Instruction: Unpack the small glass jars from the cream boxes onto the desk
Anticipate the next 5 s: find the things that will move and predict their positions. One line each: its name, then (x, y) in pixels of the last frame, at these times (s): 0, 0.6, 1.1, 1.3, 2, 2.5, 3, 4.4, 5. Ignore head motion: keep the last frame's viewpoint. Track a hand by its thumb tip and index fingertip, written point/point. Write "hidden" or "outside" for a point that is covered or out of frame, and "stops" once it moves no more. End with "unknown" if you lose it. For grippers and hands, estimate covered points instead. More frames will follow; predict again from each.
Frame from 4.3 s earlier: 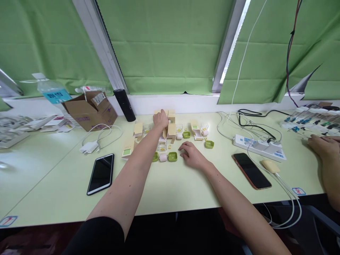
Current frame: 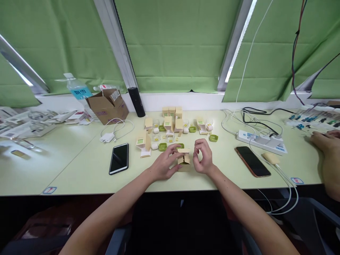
small clear glass jar: hidden hidden hidden hidden (191, 145) (204, 152) hidden hidden (197, 156)
green jar lid: hidden (185, 161) (184, 161) (182, 160) (194, 144) (206, 149) hidden (195, 171) (202, 158)
left hand: (180, 165)/(184, 157) (182, 165)/(185, 158) (181, 165)/(177, 158) (181, 165)/(176, 159) (181, 164)/(180, 149) (181, 164)/(180, 149) (181, 166)/(182, 152) (180, 170)/(183, 153) (176, 161)/(174, 143)
right hand: (194, 155)/(193, 155) (190, 158)/(189, 159) (189, 156)/(184, 158) (184, 159)/(181, 160) (198, 139)/(198, 143) (204, 142)/(203, 144) (188, 175)/(184, 177) (190, 173)/(180, 173) (202, 167)/(197, 165)

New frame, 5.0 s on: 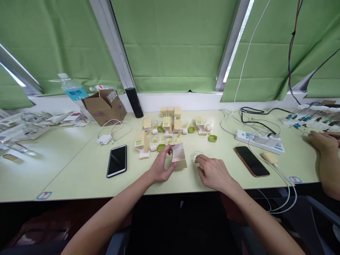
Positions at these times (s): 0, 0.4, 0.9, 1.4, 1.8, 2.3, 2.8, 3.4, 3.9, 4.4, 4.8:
cream cardboard box: (179, 157) (177, 153) (177, 152) (182, 138) (184, 133) (193, 130) (193, 127) (187, 131) (187, 135) stops
green jar lid: (202, 160) (205, 153) (201, 154) (197, 156) stops
left hand: (175, 163)/(173, 144) (173, 157)/(168, 140) (173, 157)/(169, 140) (177, 136)/(175, 123) (177, 129)/(177, 125) (187, 145)/(186, 132) (184, 139)/(182, 129) (185, 140)/(178, 134) (187, 145)/(182, 133) (183, 139)/(182, 131) (191, 144)/(182, 132)
right hand: (201, 168)/(197, 166) (205, 141)/(200, 149) (193, 149)/(192, 154) (197, 130)/(191, 127) (190, 132)/(181, 130) (190, 130)/(190, 126) (191, 131)/(190, 131) (186, 135)/(186, 128) (192, 129)/(190, 131) (191, 131)/(188, 131) (189, 132)/(192, 127)

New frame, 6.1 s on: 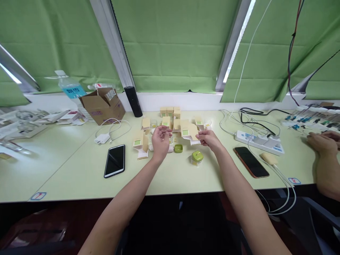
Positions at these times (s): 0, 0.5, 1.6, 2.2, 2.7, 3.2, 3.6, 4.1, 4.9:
cream cardboard box: (190, 132) (189, 137) (187, 137) stops
small clear glass jar: (197, 160) (197, 160) (197, 160) (197, 160) (197, 160) (197, 160) (197, 160) (207, 139) hidden
green jar lid: (197, 156) (197, 156) (197, 156) (197, 156) (198, 155) (197, 151) (181, 136) (176, 128) (176, 132)
left hand: (169, 132)/(167, 129) (170, 134)/(169, 130) (159, 129)/(156, 125) unknown
right hand: (194, 137)/(198, 137) (195, 145)/(200, 142) (190, 141)/(195, 140) (190, 142)/(194, 137) (195, 134)/(198, 136) (201, 129)/(201, 130) (200, 139)/(201, 139) (206, 140)/(203, 143) (180, 137)/(177, 128)

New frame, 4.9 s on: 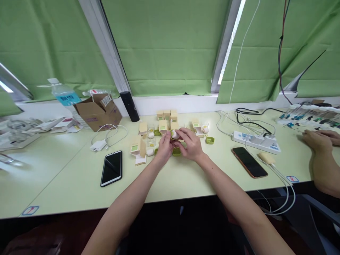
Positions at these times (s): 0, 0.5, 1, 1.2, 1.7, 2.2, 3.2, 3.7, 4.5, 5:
small white jar insert: (175, 134) (179, 138) (177, 139) (178, 139) (181, 137) (199, 130) (197, 148) (196, 149) (196, 149) hidden
left hand: (171, 130)/(174, 135) (180, 139)/(178, 131) (176, 140)/(179, 134) (176, 139)/(179, 134) (181, 144)/(180, 133) (173, 137)/(171, 128) (177, 140)/(176, 131) (175, 137)/(171, 130) (173, 132)/(169, 132) (173, 134)/(170, 136)
right hand: (177, 141)/(174, 132) (180, 141)/(176, 132) (179, 142)/(173, 135) (179, 142)/(173, 134) (182, 141)/(179, 134) (197, 132)/(198, 127) (200, 151)/(196, 143) (214, 143)/(210, 140) (202, 133)/(197, 130) (178, 143)/(178, 133)

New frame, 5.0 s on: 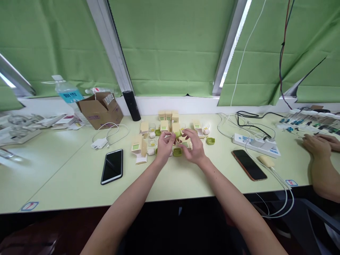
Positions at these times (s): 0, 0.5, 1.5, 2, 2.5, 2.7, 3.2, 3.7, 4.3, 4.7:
green jar lid: (178, 134) (181, 137) (180, 137) (182, 139) (182, 140) (181, 141) (182, 139) (183, 140) (176, 134) (176, 134)
left hand: (175, 134)/(172, 136) (183, 142)/(178, 134) (179, 141)/(179, 138) (174, 134)/(174, 145) (180, 137)/(177, 146) (179, 138)/(179, 145) (179, 136)/(182, 139) (183, 139)/(185, 139) (174, 134)/(174, 130) (178, 139)/(172, 131)
right hand: (180, 143)/(180, 133) (182, 142)/(182, 133) (181, 141)/(178, 129) (179, 144)/(180, 134) (179, 146)/(179, 135) (179, 147)/(178, 136) (180, 143)/(181, 135) (185, 141)/(181, 142) (204, 136)/(202, 137) (205, 142)/(203, 144)

